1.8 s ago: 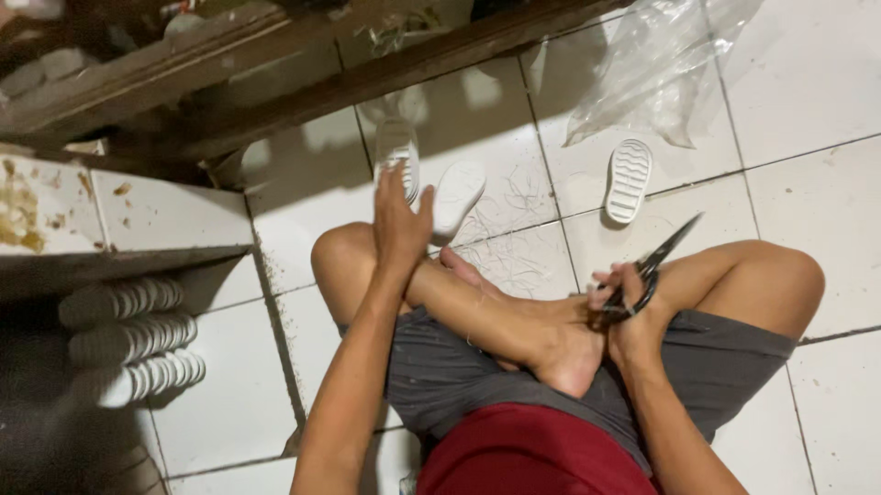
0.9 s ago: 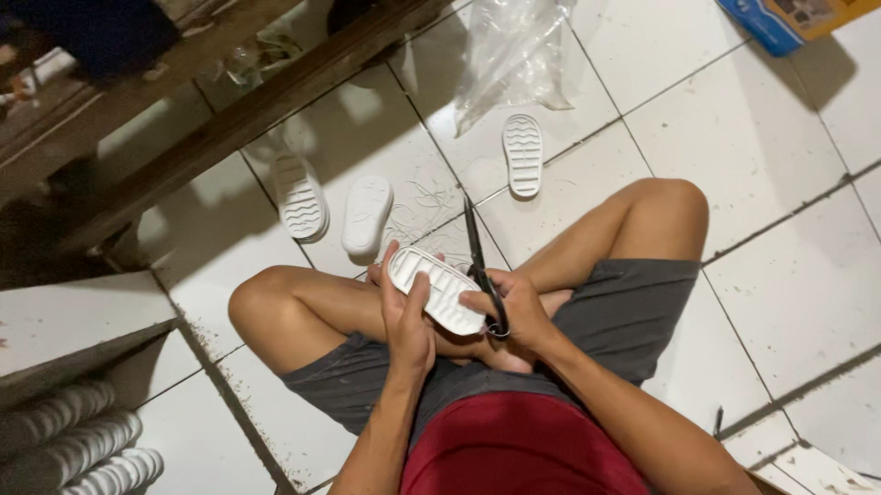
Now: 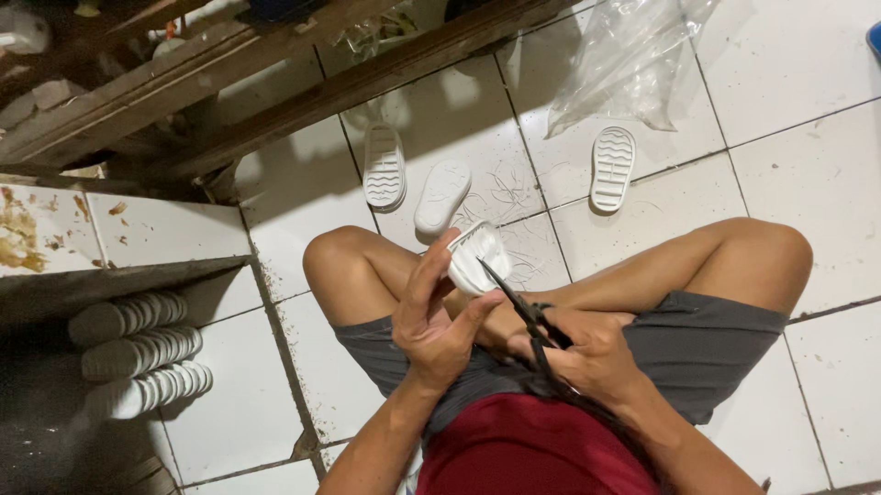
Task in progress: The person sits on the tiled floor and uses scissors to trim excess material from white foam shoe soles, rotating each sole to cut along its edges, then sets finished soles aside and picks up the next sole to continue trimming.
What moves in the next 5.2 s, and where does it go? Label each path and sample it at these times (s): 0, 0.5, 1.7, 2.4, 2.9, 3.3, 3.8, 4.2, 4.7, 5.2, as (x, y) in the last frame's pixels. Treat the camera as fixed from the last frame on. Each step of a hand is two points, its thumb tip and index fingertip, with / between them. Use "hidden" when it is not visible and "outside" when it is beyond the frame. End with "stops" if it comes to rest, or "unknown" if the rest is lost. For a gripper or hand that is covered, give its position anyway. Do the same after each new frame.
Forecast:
black scissors: (526, 313) (553, 312) (561, 308) (563, 305) (567, 305) (586, 307) (570, 297) (582, 324) (570, 325) (563, 326)
white foam shoe sole: (476, 258) (469, 270) (493, 351) (492, 371) (472, 378) (419, 353) (438, 304) (430, 326) (437, 285) (459, 295)
left hand: (497, 298)/(447, 250) (418, 266)/(418, 206) (446, 292)/(481, 266) (438, 295)/(489, 290) (443, 283)/(494, 302) (451, 261)/(489, 307) (502, 345)/(493, 269) (511, 349)/(486, 276) (488, 357)/(439, 241) (507, 376)/(477, 267)
right hand: (516, 347)/(543, 338) (544, 350)/(559, 316) (568, 334)/(594, 318) (565, 328)/(606, 318) (576, 331)/(608, 308) (565, 330)/(578, 301) (556, 336)/(548, 326) (591, 360)/(612, 321) (574, 361)/(604, 332) (565, 365)/(592, 331)

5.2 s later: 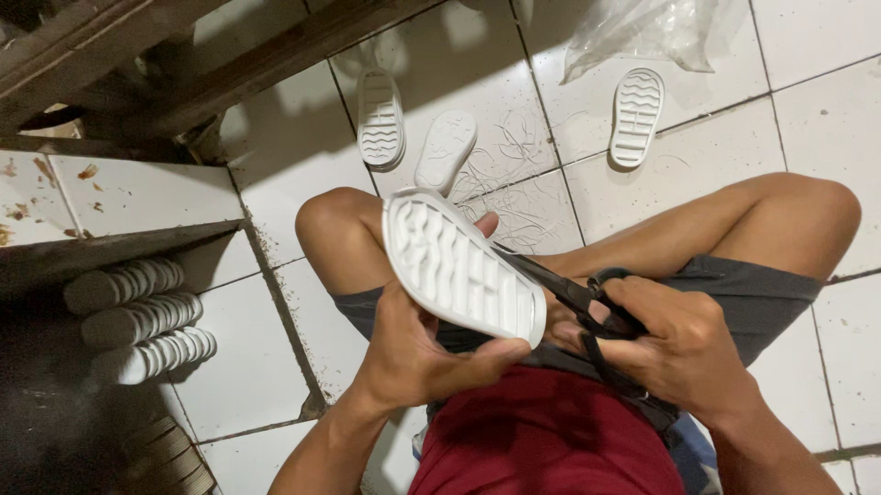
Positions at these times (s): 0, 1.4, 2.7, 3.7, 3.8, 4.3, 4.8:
black scissors: (574, 297) (591, 280) (580, 289) (579, 274) (578, 273) (589, 254) (599, 257)
white foam shoe sole: (461, 268) (494, 276) (468, 351) (493, 313) (493, 313) (485, 333) (442, 270)
left hand: (513, 355)/(482, 236) (444, 280)/(439, 182) (442, 278)/(498, 310) (436, 244)/(525, 272) (435, 252)/(524, 272) (524, 290)/(557, 283) (477, 295)/(471, 215)
right hand: (575, 338)/(606, 303) (589, 330)/(614, 279) (603, 315)/(625, 286) (592, 301)/(627, 272) (588, 307)/(627, 276) (555, 308)/(548, 292) (574, 304)/(558, 289)

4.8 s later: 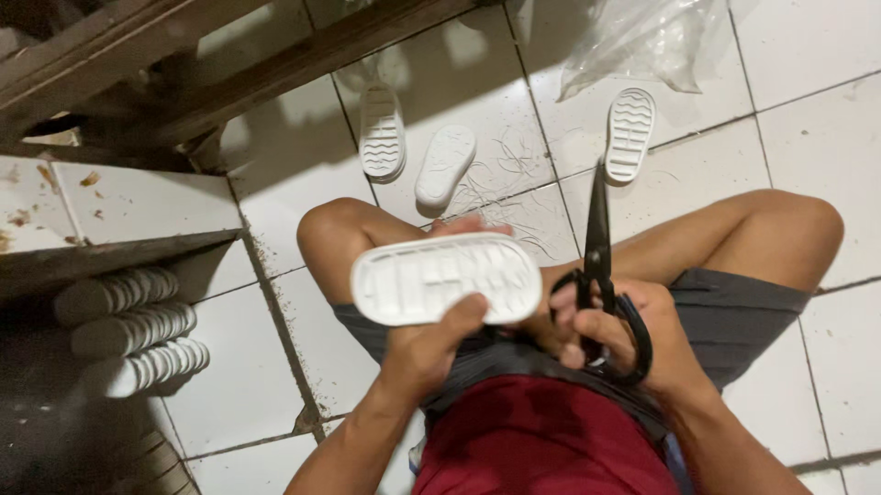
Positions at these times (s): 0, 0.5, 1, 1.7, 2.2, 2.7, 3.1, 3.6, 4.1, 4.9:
black scissors: (597, 268) (581, 288) (577, 303) (579, 299) (563, 294) (584, 265) (564, 272) (649, 209) (544, 255) (565, 276)
white foam shoe sole: (446, 279) (431, 269) (425, 309) (424, 290) (449, 279) (431, 256) (467, 265) (586, 185) (633, 134) (633, 134)
white foam shoe sole: (445, 166) (445, 166) (445, 166) (445, 166) (445, 166) (445, 166) (445, 166) (445, 166) (451, 162) (467, 229)
left hand: (481, 304)/(474, 226) (466, 317)/(450, 216) (497, 339)/(439, 233) (481, 344)/(448, 235) (485, 344)/(462, 235) (425, 242)/(450, 213) (461, 249)/(486, 229) (465, 237)/(473, 218) (459, 166)/(438, 130) (405, 213)/(414, 141)
right hand: (573, 313)/(558, 299) (571, 325)/(559, 311) (570, 351)/(605, 304) (594, 320)/(617, 304) (584, 315)/(599, 300) (562, 293)/(566, 278) (535, 313)/(526, 313) (617, 215)/(611, 215) (534, 267)/(530, 267) (553, 318)/(575, 284)

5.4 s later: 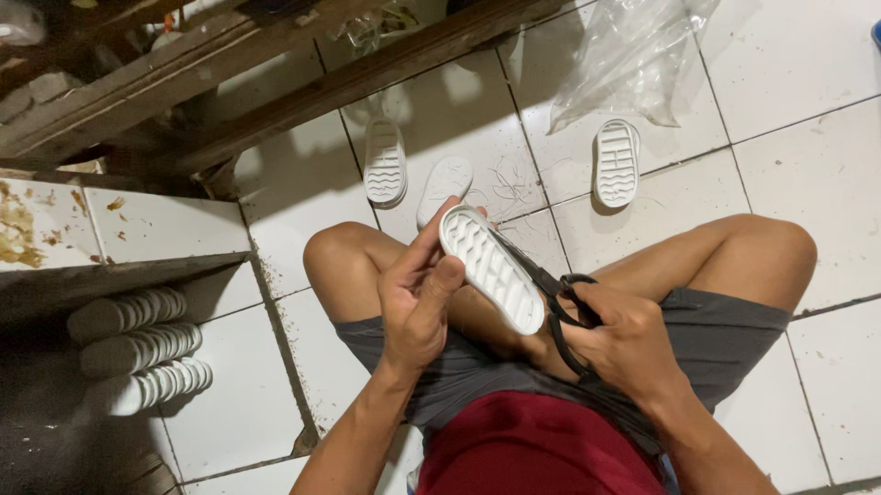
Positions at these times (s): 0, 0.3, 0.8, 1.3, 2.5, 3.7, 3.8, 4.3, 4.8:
black scissors: (548, 285) (547, 276) (553, 271) (569, 284) (576, 274) (569, 309) (564, 309) (561, 284) (578, 300)
white foam shoe sole: (491, 269) (493, 279) (472, 307) (452, 329) (473, 325) (453, 275) (455, 275) (475, 325) (477, 288)
left hand: (454, 262)/(452, 203) (453, 272)/(463, 219) (452, 272)/(490, 258) (447, 266)/(492, 309) (503, 284)/(541, 289) (487, 355)/(477, 256) (494, 361)/(484, 260) (494, 417)/(531, 289) (425, 277)/(434, 214)
right hand: (556, 315)/(569, 295) (559, 306)/(572, 287) (558, 302)/(595, 293) (573, 311)/(603, 289) (548, 314)/(539, 316) (590, 336)/(613, 319) (574, 335)/(606, 321) (534, 336)/(520, 304) (570, 353)/(584, 301)

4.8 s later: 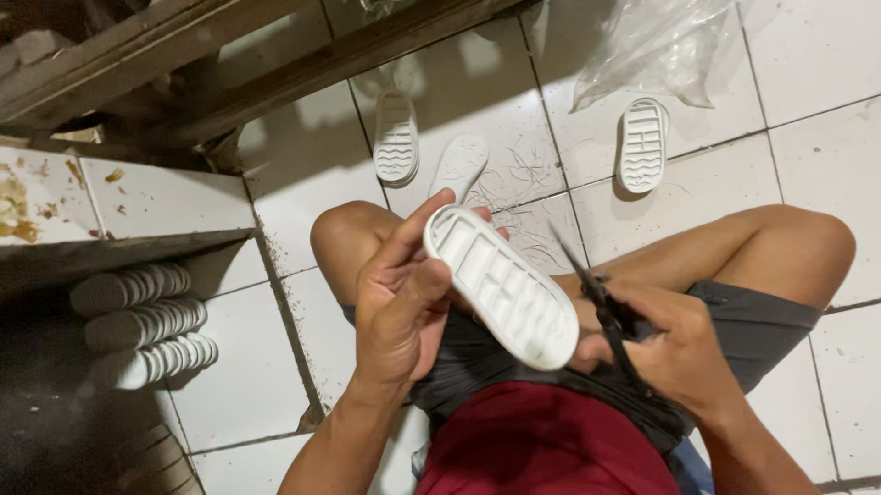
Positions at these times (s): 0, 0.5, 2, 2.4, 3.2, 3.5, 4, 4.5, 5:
black scissors: (595, 292) (573, 298) (588, 305) (579, 311) (563, 303) (577, 282) (567, 280) (628, 236) (560, 254)
white foam shoe sole: (501, 286) (500, 291) (420, 289) (444, 349) (461, 283) (461, 281) (498, 263) (646, 150) (646, 150)
white foam shoe sole: (395, 138) (395, 138) (395, 138) (395, 138) (395, 138) (395, 138) (395, 138) (391, 130) (478, 219)
left hand: (439, 266)/(449, 198) (449, 276)/(446, 208) (499, 310)/(478, 237) (505, 303)/(492, 241) (499, 358)/(488, 260) (489, 343)/(510, 266) (459, 233)/(470, 224) (416, 139)/(389, 123) (467, 194)/(452, 166)
right hand: (584, 347)/(601, 293) (587, 325)/(599, 295) (572, 338)/(572, 307) (567, 363)/(603, 318) (568, 342)/(601, 320) (564, 318)/(580, 273) (542, 302)/(539, 303) (610, 231)/(599, 240) (549, 266)/(540, 275)

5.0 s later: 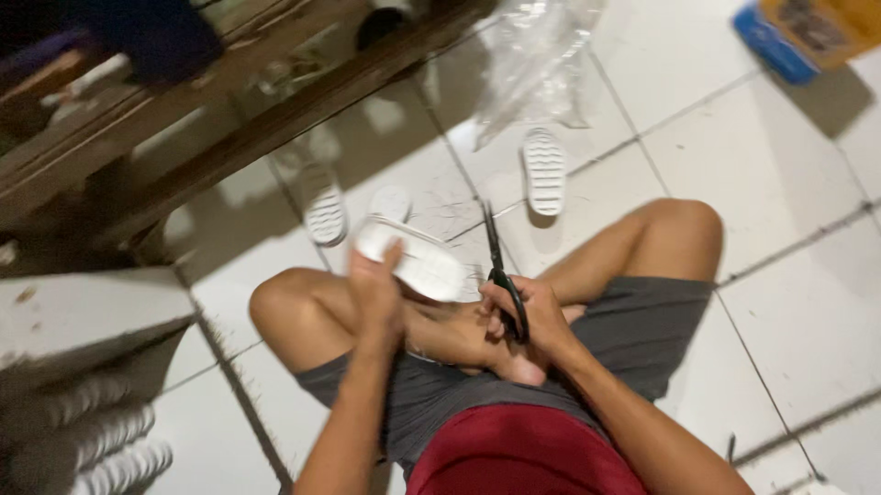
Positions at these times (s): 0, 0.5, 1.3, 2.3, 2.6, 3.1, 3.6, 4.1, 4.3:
black scissors: (498, 275) (514, 300) (510, 312) (510, 303) (516, 303) (523, 267) (520, 330) (512, 316) (511, 316)
white foam shoe sole: (410, 260) (410, 266) (396, 307) (409, 402) (329, 389) (403, 353) (276, 351) (336, 384) (330, 379)
left hand: (400, 237)/(382, 215) (401, 282)/(368, 227) (361, 300)/(358, 239) (387, 315)/(433, 311) (390, 291)/(438, 323) (486, 368)/(464, 296) (413, 328)/(382, 273) (439, 325)/(404, 271) (445, 329)/(415, 276)
right hand: (490, 288)/(485, 298) (510, 329)/(510, 307) (513, 350)/(526, 311) (514, 331)/(549, 309) (524, 335)/(542, 305) (511, 305)/(500, 322) (515, 385)/(541, 340) (512, 371)/(529, 321) (508, 367)/(527, 323)

